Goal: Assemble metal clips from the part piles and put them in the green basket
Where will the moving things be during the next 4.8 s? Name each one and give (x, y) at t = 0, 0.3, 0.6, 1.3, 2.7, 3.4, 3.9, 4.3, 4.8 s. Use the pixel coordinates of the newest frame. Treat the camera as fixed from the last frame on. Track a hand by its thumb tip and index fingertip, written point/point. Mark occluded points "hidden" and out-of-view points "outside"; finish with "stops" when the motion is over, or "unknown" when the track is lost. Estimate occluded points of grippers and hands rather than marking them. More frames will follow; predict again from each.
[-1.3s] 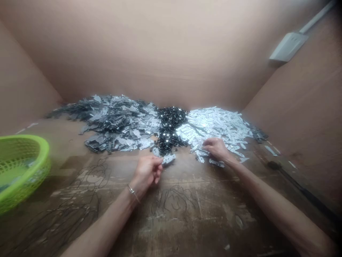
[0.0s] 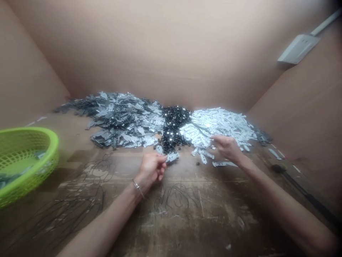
shiny silver clip lever: hidden hidden (197, 157) (190, 153) (176, 158) (176, 158) (175, 157) (173, 157) (172, 160)
left hand: (168, 158)/(165, 161) (168, 159)/(165, 161) (168, 158)/(165, 161) (169, 160)/(165, 162) (169, 160)/(165, 162) (168, 160)/(165, 162) (167, 159)/(165, 161) (172, 159)/(169, 161) (172, 161)/(170, 165)
right hand: (213, 142)/(210, 142) (213, 144)/(212, 141) (202, 154)/(202, 156) (197, 153)/(197, 151) (183, 157)/(180, 156) (181, 156)/(182, 154) (180, 155)/(182, 152) (177, 155)/(175, 150) (175, 157)/(176, 162)

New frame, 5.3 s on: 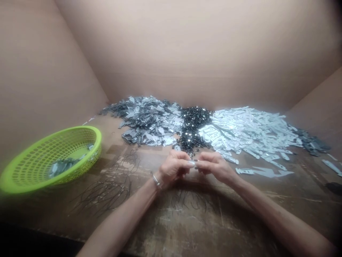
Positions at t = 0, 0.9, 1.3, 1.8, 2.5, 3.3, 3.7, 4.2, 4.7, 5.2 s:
grey metal clip plate: hidden hidden hidden hidden (178, 152) (183, 167) (182, 177) (192, 176) (197, 172) (191, 172)
small black spring: hidden hidden hidden hidden hidden hidden (197, 164) (196, 170) (199, 168) (192, 171)
right hand: (197, 163)/(201, 169) (204, 161)/(202, 161) (199, 166)/(196, 163) (200, 166)/(197, 163) (199, 165)/(197, 162) (198, 154)/(197, 155) (200, 163)/(201, 164) (199, 169)/(200, 170) (200, 167)/(201, 168) (194, 169)/(194, 168)

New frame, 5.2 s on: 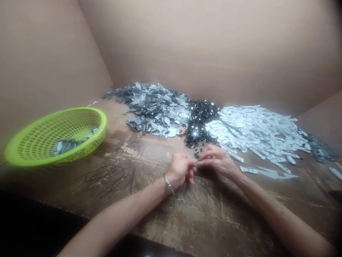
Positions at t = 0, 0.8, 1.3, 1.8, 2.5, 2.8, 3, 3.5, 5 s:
small black spring: hidden hidden hidden (202, 150) (205, 151) (205, 155) (202, 159) stops
right hand: (200, 162)/(200, 161) (196, 167)/(197, 165) (201, 163)/(201, 159) (204, 152)/(204, 152) (207, 153)/(207, 154) (207, 157)/(207, 158) (205, 159)/(204, 159) (203, 162)/(203, 162) (204, 163)/(204, 163)

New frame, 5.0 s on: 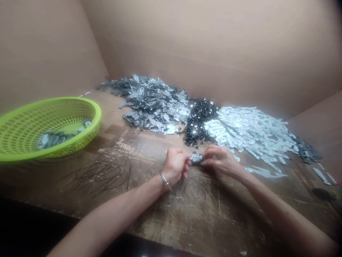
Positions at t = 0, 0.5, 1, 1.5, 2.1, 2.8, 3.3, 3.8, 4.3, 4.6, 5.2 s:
shiny silver clip lever: (250, 170) (250, 170) (250, 170) (250, 170) (248, 168) (247, 167) (243, 164) (244, 162) (246, 160) (214, 156) (205, 155)
right hand: (203, 162)/(204, 162) (205, 161)/(204, 161) (204, 161)/(203, 162) (205, 160)/(205, 160) (211, 158)/(208, 158) (254, 171)/(250, 168) (243, 167)/(238, 164) unknown

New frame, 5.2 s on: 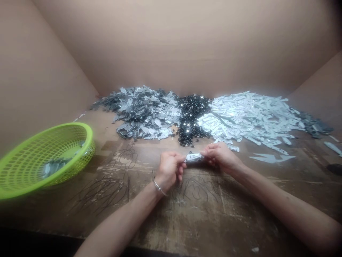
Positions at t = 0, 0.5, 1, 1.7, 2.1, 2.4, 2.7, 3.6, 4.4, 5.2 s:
shiny silver clip lever: (194, 156) (193, 156) (193, 156) (194, 157) (187, 158) (196, 165) (187, 158) hidden hidden hidden
left hand: (186, 156)/(183, 160) (185, 156)/(182, 159) (185, 155)/(182, 158) (189, 156)/(186, 156) (190, 158)/(189, 160) (196, 165)/(195, 166) (188, 158)/(186, 164) unknown
right hand: (200, 153)/(206, 158) (199, 153)/(205, 158) (198, 153)/(204, 157) (196, 154)/(199, 144) (194, 157)/(197, 162) (203, 164)/(207, 169) (192, 156)/(199, 164) (195, 160)/(191, 158) (194, 163)/(191, 161) (196, 158)/(192, 159)

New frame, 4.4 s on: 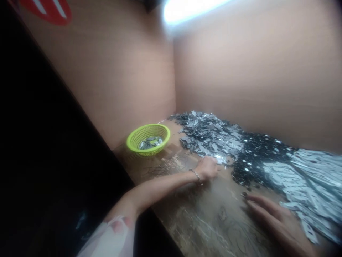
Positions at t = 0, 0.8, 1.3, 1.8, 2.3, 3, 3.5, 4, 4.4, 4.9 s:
grey metal clip plate: hidden (220, 157) (250, 187) (256, 190) (251, 190) (246, 190) stops
small black spring: hidden hidden hidden hidden hidden hidden (280, 203) (270, 207) (269, 211) (254, 219)
left hand: (219, 168)/(214, 170) (218, 162)/(216, 163) (251, 180)/(248, 184) (251, 178)/(245, 181) (243, 186)/(239, 187) (236, 185)/(233, 186) (238, 189)/(235, 190) (238, 188)/(234, 189) stops
right hand: (250, 203)/(245, 200) (254, 200)/(246, 198) (260, 197)/(253, 193) (265, 202)/(269, 209) (279, 199)/(274, 200) (293, 214)/(289, 215) (287, 210)/(282, 211) (276, 210)/(278, 212) (274, 216)/(273, 215) (269, 218)/(264, 215)

